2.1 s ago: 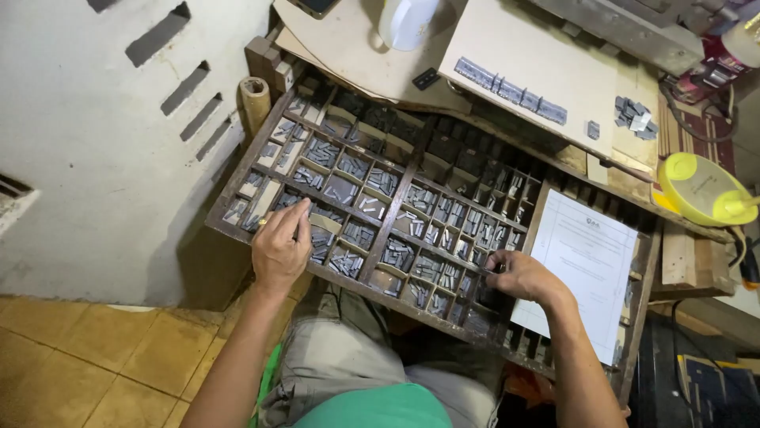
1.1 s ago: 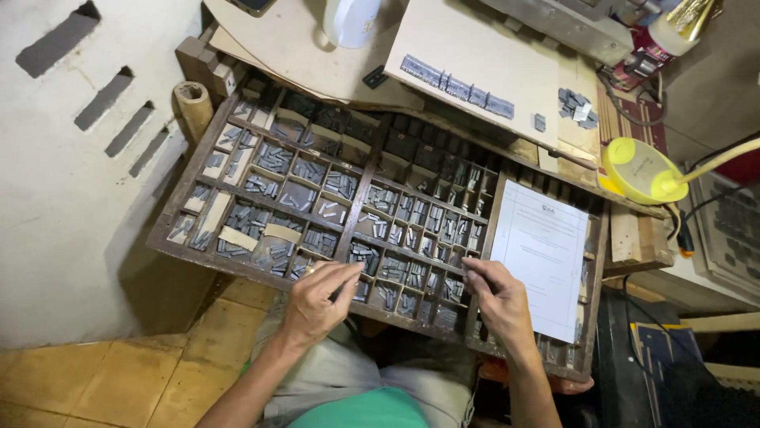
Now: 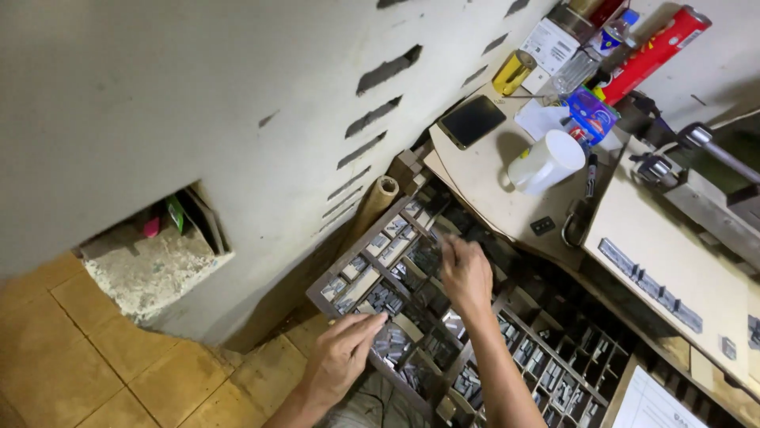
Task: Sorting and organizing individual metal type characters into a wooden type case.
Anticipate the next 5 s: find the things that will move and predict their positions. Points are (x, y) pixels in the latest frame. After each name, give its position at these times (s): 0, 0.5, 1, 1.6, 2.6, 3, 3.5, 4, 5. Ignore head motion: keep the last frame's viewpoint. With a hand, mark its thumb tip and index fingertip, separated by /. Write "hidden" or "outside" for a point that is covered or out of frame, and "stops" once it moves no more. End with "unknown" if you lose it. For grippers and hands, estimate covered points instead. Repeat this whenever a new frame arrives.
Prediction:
row of metal type: hidden hidden (361, 321) (418, 373) (333, 363) (354, 357) (391, 375) (402, 385) (424, 407)
metal type piece: hidden hidden (426, 260) (430, 364) hidden hidden hidden hidden hidden
metal type piece: hidden hidden hidden hidden hidden (377, 342) (395, 370) hidden hidden
left hand: (376, 334)/(385, 317) (368, 332)/(375, 313) (363, 329)/(364, 315) (418, 381)/(418, 364) (332, 370)/(336, 358) (354, 368)/(349, 349) (379, 395)/(388, 374) (371, 414)/(377, 403) (419, 414)/(429, 394)
right hand: (444, 244)/(447, 235) (434, 212)/(436, 198) (432, 259)/(428, 261) (436, 375)/(433, 360) (358, 312)/(353, 315) (386, 348)/(377, 350) (393, 384)/(387, 391) (399, 342)/(402, 333) (458, 416)/(456, 397)

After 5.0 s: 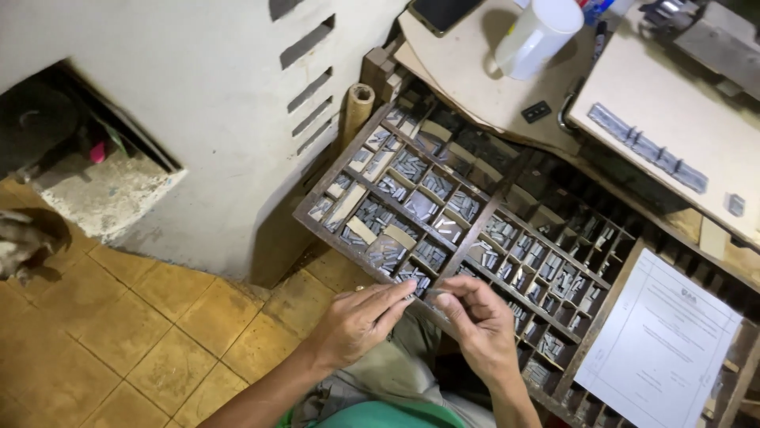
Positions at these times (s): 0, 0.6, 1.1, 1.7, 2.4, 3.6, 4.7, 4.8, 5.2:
row of metal type: (408, 296) (413, 285) (411, 229) (431, 271) (487, 339) hidden hidden hidden hidden
metal type piece: hidden hidden hidden (467, 269) (505, 339) hidden hidden hidden hidden
left hand: (407, 304)/(411, 282) (408, 297)/(415, 274) (413, 234)/(416, 224) (434, 280)/(434, 248) (484, 347)/(496, 321) (461, 258)/(464, 250) (463, 251)/(466, 243) (468, 253)/(470, 245) (461, 257)/(464, 245)
right hand: (443, 301)/(441, 285) (443, 286)/(420, 293) (470, 160)/(463, 163) (472, 278)/(467, 273) (516, 345)/(510, 335) (545, 332)/(542, 323) stops

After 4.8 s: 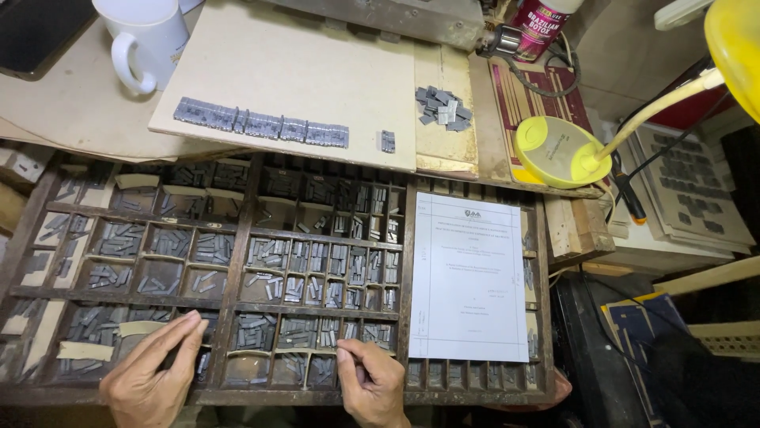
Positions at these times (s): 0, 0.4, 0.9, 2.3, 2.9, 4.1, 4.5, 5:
row of metal type: hidden hidden (215, 344) (231, 380) (156, 392) (50, 395) (63, 386) (71, 378)
left hand: (204, 323)/(195, 315) (205, 328)/(195, 316) (226, 345)/(201, 323) (243, 380)/(208, 350) (192, 364)/(188, 356) (86, 353)/(77, 346) (92, 345)/(90, 343) (101, 337)/(95, 332)
right hand: (340, 353)/(336, 344) (341, 355)/(336, 346) (337, 355)/(333, 346) (341, 354)/(341, 340) (337, 335)/(343, 330) (150, 295)/(146, 291) (157, 290)/(148, 295) (156, 316)/(157, 330)

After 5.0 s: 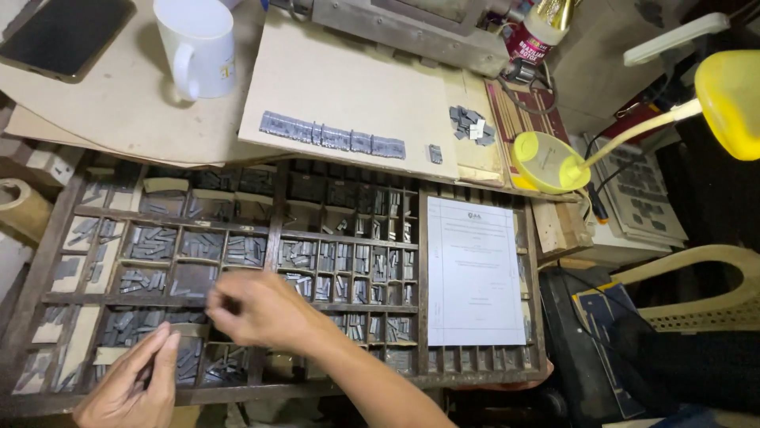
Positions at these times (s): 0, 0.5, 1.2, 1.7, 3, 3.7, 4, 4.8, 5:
row of metal type: (147, 371) (287, 366) (338, 382) (345, 388) hidden hidden (282, 384) (298, 395) (299, 396)
metal type piece: hidden (357, 347) (355, 367) hidden hidden hidden hidden hidden hidden
metal type piece: hidden hidden hidden hidden hidden hidden (348, 357) (358, 368) (356, 371)
left hand: (170, 330)/(164, 326) (293, 366)/(294, 353) (346, 385)/(338, 363) (331, 392)/(341, 379) outside/(239, 399) outside/(249, 398) (288, 384)/(274, 357) (308, 399)/(292, 368) (309, 398)/(291, 368)
right hand: (220, 308)/(223, 322) (362, 348)/(358, 342) (366, 371)/(360, 364) (357, 377)/(347, 378) (168, 372)/(195, 384) (246, 378)/(226, 366) (357, 362)/(348, 353) (363, 377)/(359, 362) (361, 376)/(357, 366)

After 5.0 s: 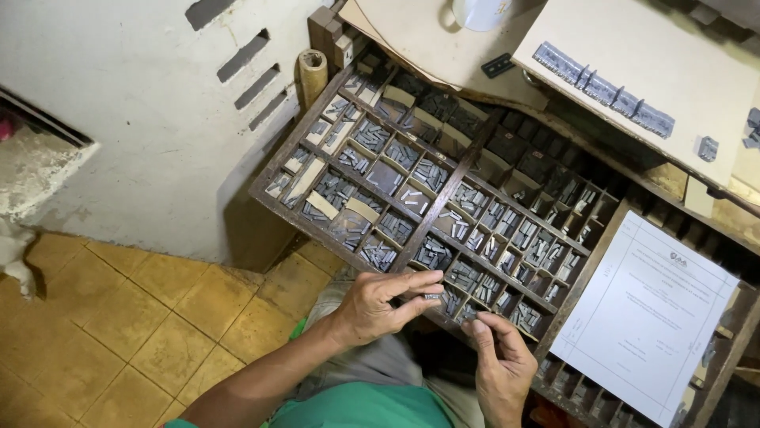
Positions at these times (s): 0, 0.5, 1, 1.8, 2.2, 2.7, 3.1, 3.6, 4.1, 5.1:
row of metal type: (432, 297) (434, 300) (443, 315) (380, 320) (352, 322) (356, 305) (418, 303) hidden hidden hidden
metal type piece: hidden hidden hidden hidden hidden (435, 282) (450, 301) (438, 295) hidden hidden
left hand: (436, 306)/(439, 271) (437, 307)/(441, 274) (440, 319)/(451, 294) (378, 329)/(395, 321) (382, 321)/(392, 307) (391, 302)/(395, 282) (420, 311)/(421, 283) (410, 300)/(420, 279) (355, 211)/(359, 194) (351, 223)/(358, 215)
right hand: (477, 324)/(477, 314) (480, 323)/(479, 315) (471, 325)/(471, 313) (436, 300)/(431, 285) (433, 291)/(417, 290) (438, 287)/(437, 284) (459, 308)/(455, 298) (445, 298)/(439, 296) (396, 155)/(397, 159) (443, 228)/(436, 216)

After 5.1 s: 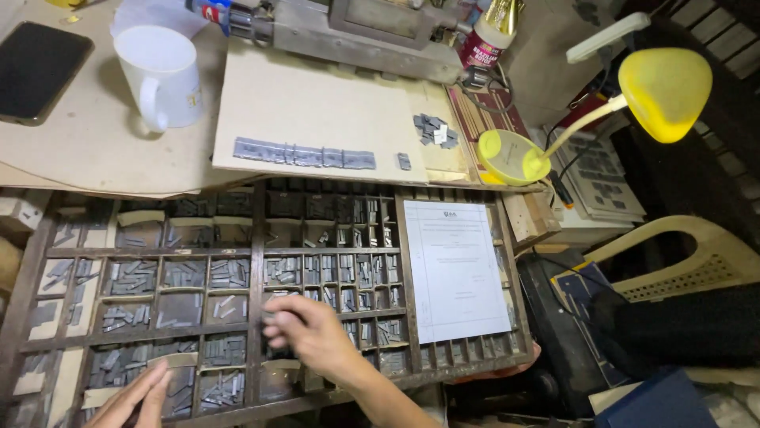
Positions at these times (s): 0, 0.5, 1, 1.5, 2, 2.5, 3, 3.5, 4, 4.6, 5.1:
row of metal type: hidden (330, 375) (374, 374) (378, 386) (372, 388) (384, 376) (383, 383) (383, 383) (383, 384) (383, 382) hidden
metal type piece: (268, 315) (396, 340) (399, 365) hidden hidden hidden hidden hidden hidden hidden hidden
left hand: (170, 380)/(176, 363) (332, 378)/(330, 359) (375, 381)/(376, 355) (373, 390)/(378, 367) (375, 395)/(380, 364) (389, 383)/(385, 354) (393, 393)/(387, 361) (390, 391)/(387, 361) (391, 392)/(388, 364) (379, 392)/(385, 365) (389, 393)/(383, 352)
right hand: (272, 318)/(260, 309) (396, 345)/(396, 335) (407, 366)/(401, 356) (389, 377)/(383, 380) (380, 379)/(376, 382) (401, 383)/(388, 378) (402, 388)/(388, 379) (402, 388)/(390, 379) (402, 390)/(390, 382) (389, 396)/(391, 365) (390, 379)/(379, 362)

